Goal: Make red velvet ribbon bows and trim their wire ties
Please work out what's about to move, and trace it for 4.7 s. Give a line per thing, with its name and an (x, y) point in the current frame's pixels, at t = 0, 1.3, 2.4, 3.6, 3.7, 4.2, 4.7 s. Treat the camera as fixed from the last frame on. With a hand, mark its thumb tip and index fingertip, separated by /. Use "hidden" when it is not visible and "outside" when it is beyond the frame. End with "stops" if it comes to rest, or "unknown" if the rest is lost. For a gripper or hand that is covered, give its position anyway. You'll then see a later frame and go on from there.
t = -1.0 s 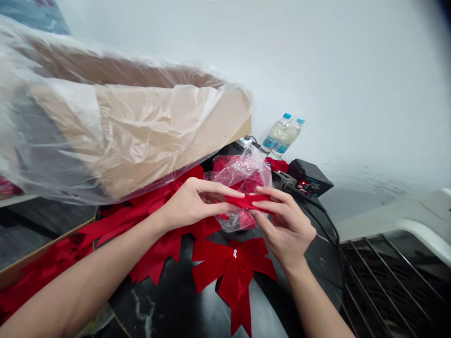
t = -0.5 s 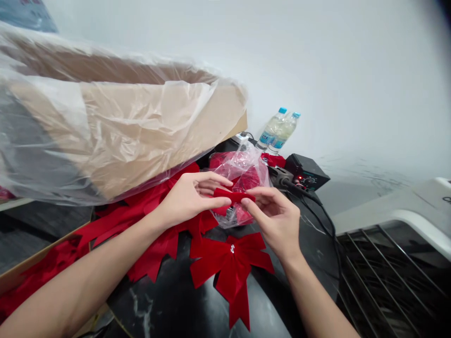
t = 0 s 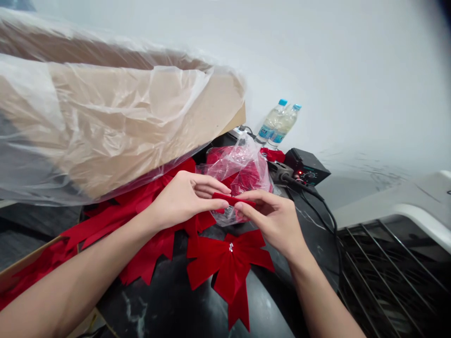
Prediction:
red velvet bow: (230, 257) (235, 261) (236, 244) (237, 230) (238, 230) (248, 229) (249, 226)
short red velvet strip: (230, 201) (273, 242) (256, 257) (343, 231) (284, 235) (245, 221) (244, 222)
left hand: (231, 207)/(231, 193) (237, 252)/(231, 241) (239, 257)/(231, 231) (244, 213)/(235, 215) (245, 212)/(235, 212) (247, 223)/(237, 226) (249, 216)/(237, 220)
right hand: (235, 205)/(236, 200) (272, 244)/(267, 246) (264, 262)/(264, 264) (327, 242)/(323, 241) (291, 246)/(289, 245) (247, 231)/(250, 229) (247, 236)/(247, 229)

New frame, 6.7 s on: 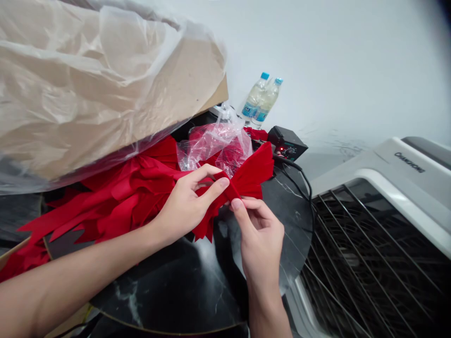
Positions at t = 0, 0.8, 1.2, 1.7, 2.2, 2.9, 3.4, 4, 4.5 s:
red velvet bow: (233, 192) (234, 194) (234, 195) (233, 197) (236, 195) (239, 197) (236, 190) (241, 186) (234, 230)
short red velvet strip: (229, 190) (230, 193) (231, 194) (231, 196) (233, 195) stops
left hand: (231, 185)/(228, 183) (233, 189)/(228, 185) (233, 191)/(228, 187) (232, 190)/(225, 188) (232, 189)/(227, 184) (234, 189)/(227, 182) (234, 193)/(230, 187) (233, 204)/(221, 182) (243, 209)/(237, 221)
right hand: (233, 201)/(234, 204) (235, 205)/(237, 209) (235, 206)/(237, 212) (234, 207)/(235, 216) (236, 206)/(238, 214) (240, 208)/(246, 216) (239, 200)/(246, 204) (241, 201)/(245, 201) (259, 242)/(255, 247)

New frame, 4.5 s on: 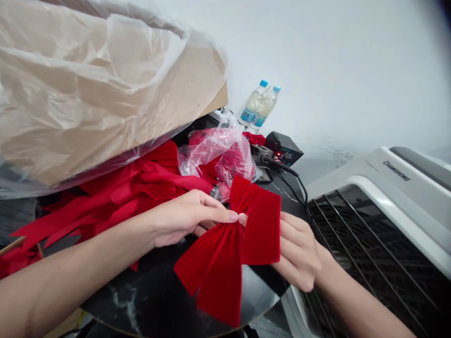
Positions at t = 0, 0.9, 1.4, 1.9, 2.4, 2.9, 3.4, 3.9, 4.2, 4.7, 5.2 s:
red velvet bow: (235, 237) (231, 208) (227, 212) (227, 213) (225, 215) (225, 219) (224, 221) (218, 224) (220, 226) (225, 222) (223, 229)
short red velvet strip: (237, 202) (232, 204) (231, 223) (231, 222) (230, 225) (232, 225) (230, 221) hidden hidden hidden hidden
left hand: (244, 216)/(238, 227) (235, 204)/(222, 203) (236, 211)/(218, 211) (234, 209)/(220, 211) (231, 210)/(219, 213) (235, 215)/(224, 216) (235, 222)/(230, 221) (223, 229)/(226, 238) (224, 232)/(228, 243) (230, 223)/(231, 231) (232, 237)/(231, 238)
right hand: (259, 249)/(254, 253) (252, 270)/(245, 255) (277, 236)/(272, 232) (288, 253)/(284, 241) (256, 223)/(253, 217) (246, 234)/(237, 228) (248, 233)/(232, 222) (230, 230)/(225, 228) (231, 227)/(231, 221) (236, 225)/(231, 210) (231, 227)/(233, 230)

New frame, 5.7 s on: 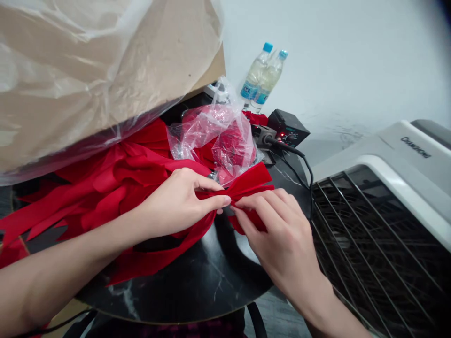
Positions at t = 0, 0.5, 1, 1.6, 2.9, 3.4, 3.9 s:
red velvet bow: (227, 198) (222, 189) (225, 187) (226, 188) (233, 193) (236, 196) (238, 196)
short red velvet strip: hidden (226, 184) (224, 193) (229, 184) (235, 188) (237, 196) (238, 196)
left hand: (231, 200)/(232, 206) (234, 189)/(230, 189) (233, 180)/(229, 173) (228, 186)/(225, 165) (236, 188)/(236, 187) (236, 193)/(239, 192) (237, 194)/(240, 192)
right hand: (237, 208)/(238, 211) (252, 214)/(249, 212) (222, 204)/(219, 196) (229, 249)/(225, 240) (268, 227)/(264, 214) (245, 208)/(240, 208) (247, 203)/(242, 202)

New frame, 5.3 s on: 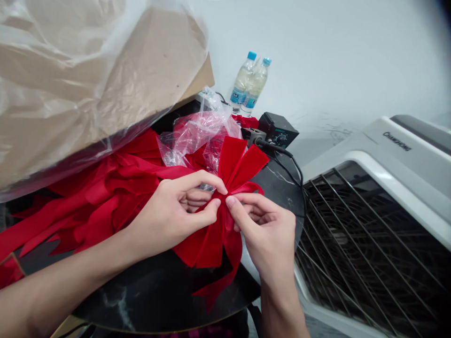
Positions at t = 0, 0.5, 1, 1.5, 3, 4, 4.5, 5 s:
red velvet bow: (224, 201) (217, 191) (214, 188) (213, 203) stops
short red velvet strip: (223, 199) (217, 187) (213, 183) (213, 198) stops
black soldering iron: (266, 144) (266, 144) (263, 142) (283, 193) (258, 203) (257, 204) (262, 211) (254, 212)
left hand: (221, 203)/(224, 196) (218, 191)/(217, 185) (215, 188)/(214, 182) (214, 204)/(216, 197) (211, 207)/(217, 202) stops
right hand: (226, 198)/(225, 202) (261, 155)/(269, 166) (262, 142)/(266, 141) (297, 190)/(302, 192) (258, 213)/(265, 208) (250, 215)/(260, 210) (267, 223)/(274, 220) (255, 226)/(263, 219)

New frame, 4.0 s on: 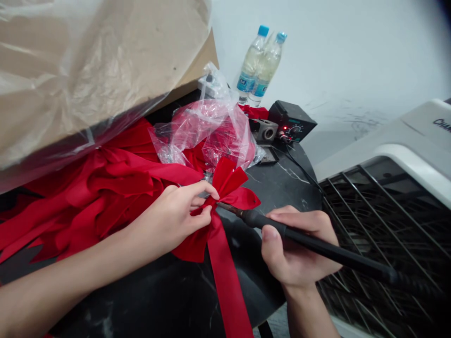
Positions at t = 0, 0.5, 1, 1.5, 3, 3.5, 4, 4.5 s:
red velvet bow: (214, 208) (213, 208) (213, 208) (214, 208) (212, 206) (213, 203) (212, 200) (211, 198)
black soldering iron: (275, 226) (284, 238) (270, 239) (266, 236) hidden (308, 144) (277, 131) (271, 130)
left hand: (210, 209)/(217, 204) (209, 210)/(218, 203) (210, 208)/(218, 202) (213, 208)/(219, 203) (212, 208)/(217, 203) (213, 206)/(216, 196) stops
right hand: (259, 224)/(273, 221) (282, 237)/(292, 235) (266, 240)/(277, 234) (264, 239)/(273, 235) unknown

